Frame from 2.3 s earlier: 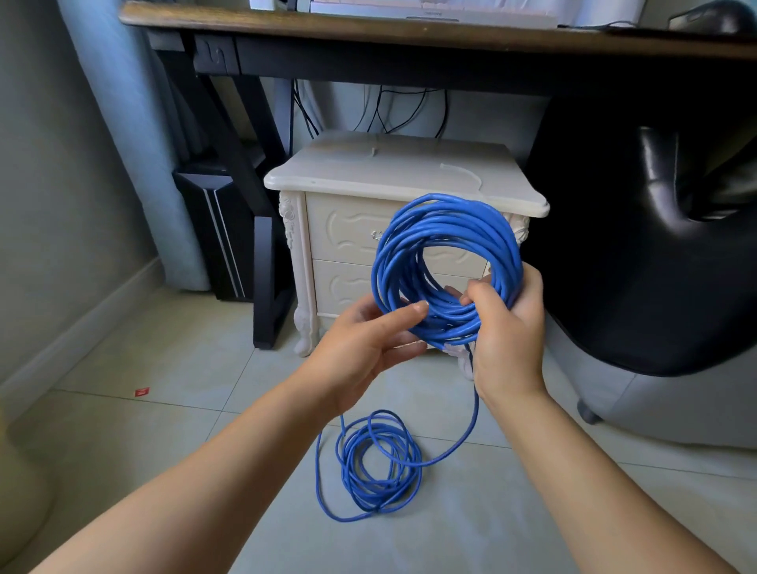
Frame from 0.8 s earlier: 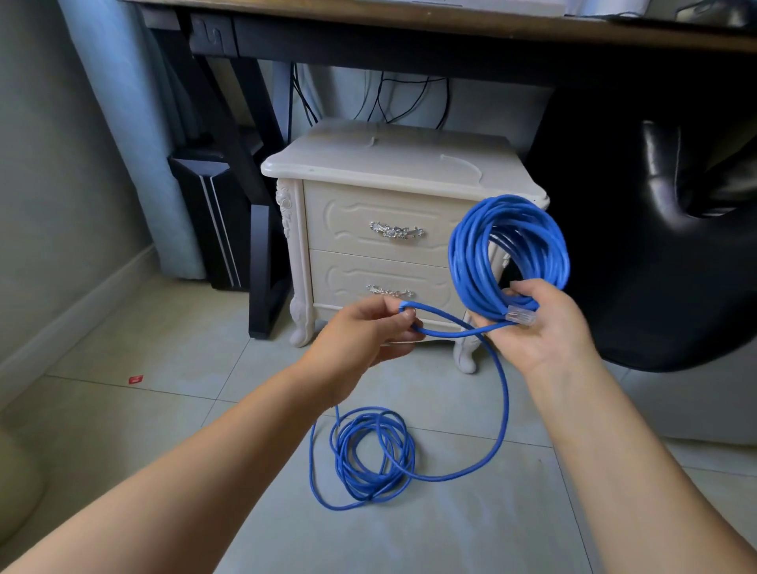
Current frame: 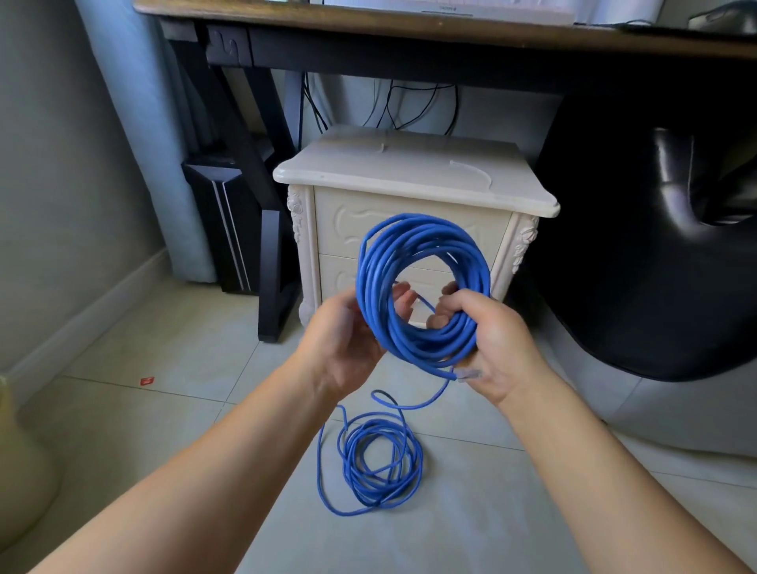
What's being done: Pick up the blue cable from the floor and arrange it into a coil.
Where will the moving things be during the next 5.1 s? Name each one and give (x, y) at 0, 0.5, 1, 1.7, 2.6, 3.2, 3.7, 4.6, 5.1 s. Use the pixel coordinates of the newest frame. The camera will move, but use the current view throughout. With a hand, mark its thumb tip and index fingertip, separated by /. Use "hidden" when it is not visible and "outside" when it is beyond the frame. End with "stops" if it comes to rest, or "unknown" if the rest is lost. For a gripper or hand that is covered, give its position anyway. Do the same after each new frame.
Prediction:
blue ethernet cable: (421, 346) (408, 354) (389, 398) (380, 348) (404, 384) (390, 365) (408, 360) (403, 352) (418, 359)
left hand: (376, 275)/(407, 283) (393, 298)/(384, 289) (378, 342)/(390, 326) (357, 293)/(348, 285) (398, 342)/(426, 298) (365, 300)/(368, 290) (411, 329)/(395, 293) (375, 283)/(376, 285) (415, 306)/(405, 304)
right hand: (438, 310)/(450, 301) (418, 323)/(421, 319) (451, 306)/(444, 310) (409, 292)/(409, 268) (412, 344)/(399, 305) (431, 285)/(411, 282) (428, 335)/(440, 317) (404, 321)/(416, 299) (437, 321)/(447, 298)

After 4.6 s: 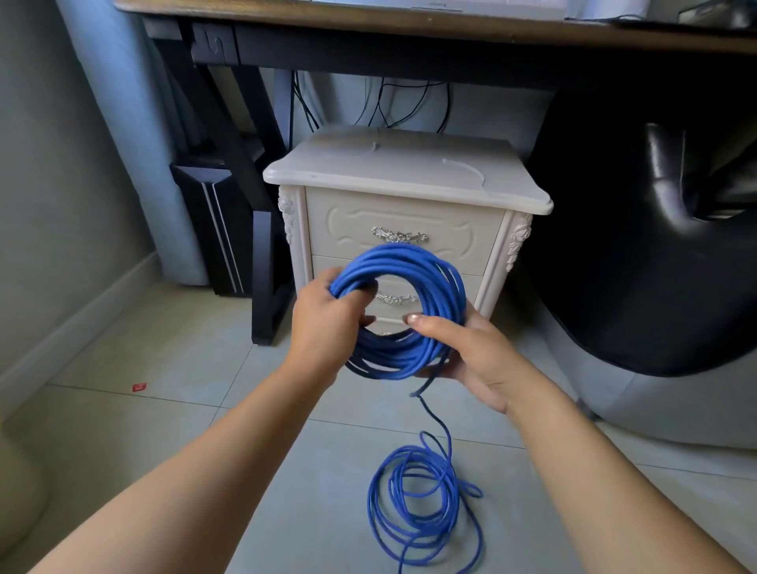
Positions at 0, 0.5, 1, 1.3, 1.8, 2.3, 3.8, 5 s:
blue ethernet cable: (397, 355) (413, 361) (402, 383) (398, 362) (398, 354) (417, 377) (415, 363) (415, 355)
left hand: (367, 285)/(368, 287) (409, 308)/(399, 306) (399, 327)/(409, 297) (380, 293)/(377, 276) (378, 297)/(373, 290) (406, 339)/(403, 269) (409, 347)/(398, 265) (404, 304)/(397, 301)
right hand: (397, 324)/(409, 301) (431, 322)/(441, 299) (411, 338)/(409, 304) (423, 289)/(412, 288) (408, 318)/(418, 293) (422, 327)/(416, 306) (429, 328)/(425, 299) (435, 321)/(440, 302)

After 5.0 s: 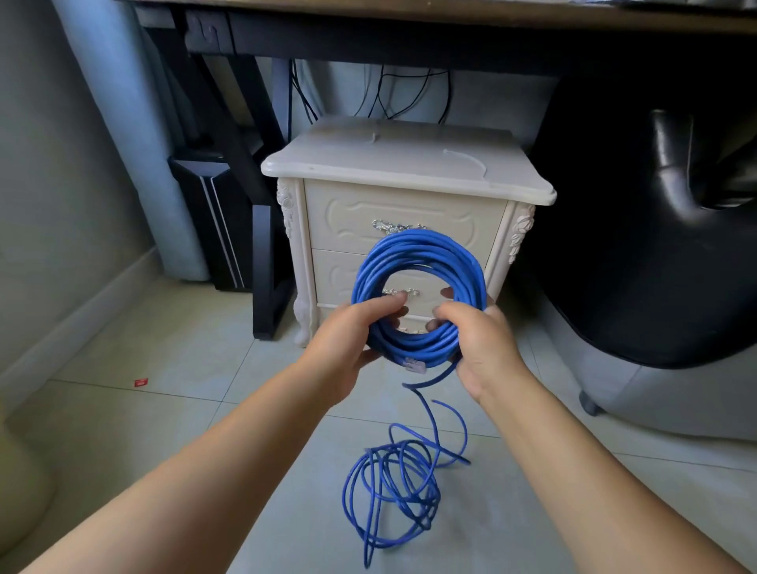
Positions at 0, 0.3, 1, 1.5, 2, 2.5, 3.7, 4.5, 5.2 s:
blue ethernet cable: (416, 348) (407, 369) (392, 351) (414, 353) (409, 387) (392, 347) (402, 354) (408, 369) (391, 350)
left hand: (405, 296)/(397, 293) (396, 328)/(402, 263) (368, 292)/(360, 279) (402, 311)/(391, 303) (399, 339)/(402, 310) (369, 287)/(364, 275) (388, 286)/(386, 279) (397, 326)/(400, 267) (357, 290)/(355, 286)
right hand: (436, 314)/(441, 294) (427, 333)/(411, 298) (454, 259)/(409, 269) (433, 305)/(444, 295) (409, 331)/(397, 297) (400, 317)/(410, 289) (407, 311)/(420, 272) (420, 327)/(410, 281) (437, 264)/(409, 265)

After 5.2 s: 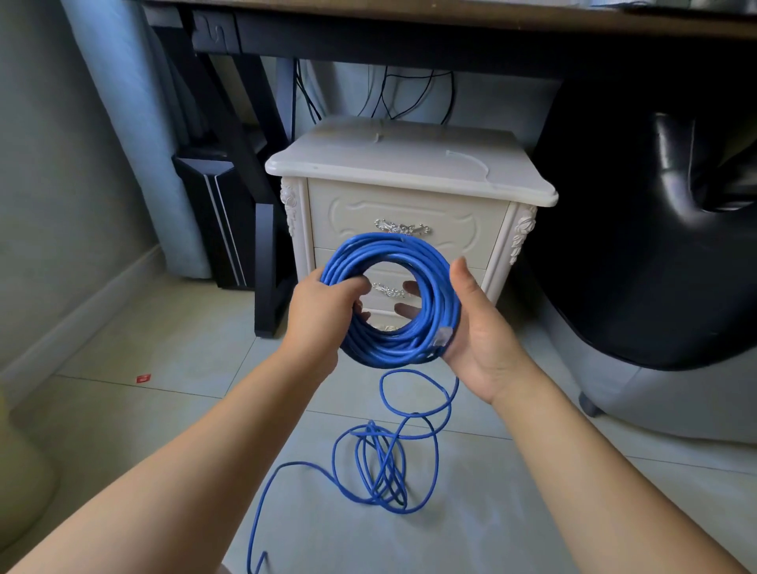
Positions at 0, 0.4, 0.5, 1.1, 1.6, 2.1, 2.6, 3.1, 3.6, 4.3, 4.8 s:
blue ethernet cable: (393, 348) (393, 343) (405, 349) (408, 379) (403, 359) (394, 340) (418, 358) (411, 370) (387, 326) (406, 365) (406, 367)
left hand: (360, 289)/(358, 284) (369, 297)/(366, 297) (385, 303)/(382, 304) (394, 335)/(399, 307) (379, 293)/(373, 284) (372, 281)/(366, 281) (415, 331)/(402, 255) (395, 318)/(395, 306) (371, 273)/(370, 277) (397, 339)/(404, 281) (383, 298)/(378, 286)
right hand: (440, 263)/(411, 264) (401, 308)/(418, 286) (421, 305)/(431, 297) (418, 327)/(401, 292) (414, 309)/(416, 283) (403, 304)/(419, 282) (439, 321)/(432, 287) (406, 328)/(412, 275) (393, 308)/(411, 285) (424, 330)/(405, 296) (424, 282)/(414, 279)

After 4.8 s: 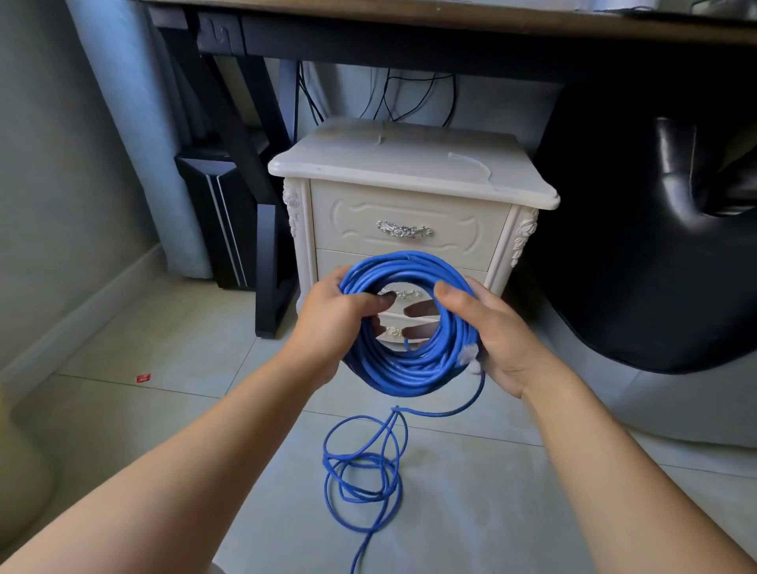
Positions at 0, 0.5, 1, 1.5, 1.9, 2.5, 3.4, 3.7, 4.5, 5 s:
blue ethernet cable: (408, 368) (385, 340) (402, 336) (426, 374) (415, 392) (411, 349) (409, 379) (408, 358) (414, 362) (408, 379)
left hand: (386, 299)/(381, 287) (363, 285)/(363, 284) (385, 289)/(384, 291) (426, 347)/(406, 253) (397, 335)/(395, 317) (386, 291)/(378, 278) (407, 324)/(401, 304) (389, 295)/(387, 275) (403, 310)/(393, 253) (395, 314)/(396, 296)
right hand: (428, 284)/(417, 281) (455, 271)/(427, 309) (412, 296)/(432, 275) (449, 330)/(430, 275) (421, 340)/(398, 293) (420, 308)/(431, 285) (419, 333)/(413, 288) (423, 324)/(426, 282) (439, 324)/(430, 279) (410, 300)/(419, 263)

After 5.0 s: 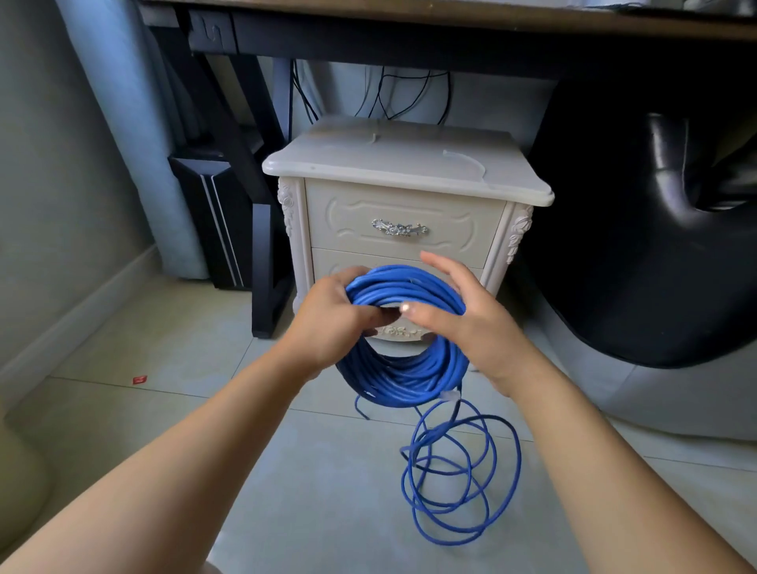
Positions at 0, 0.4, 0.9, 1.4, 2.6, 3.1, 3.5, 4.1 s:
blue ethernet cable: (403, 376) (386, 344) (414, 342) (409, 378) (403, 337) (405, 377) (400, 362) (437, 334)
left hand: (390, 312)/(391, 294) (361, 279)/(354, 268) (406, 297)/(396, 290) (400, 347)/(409, 267) (391, 296)/(384, 284) (407, 353)/(409, 271) (390, 301)/(381, 285) (355, 253)/(386, 280)
right hand: (404, 297)/(413, 261) (457, 257)/(399, 279) (431, 293)/(441, 281) (412, 334)/(404, 294) (417, 301)/(426, 281) (420, 336)/(414, 309) (401, 318)/(411, 274) (455, 295)/(462, 281)

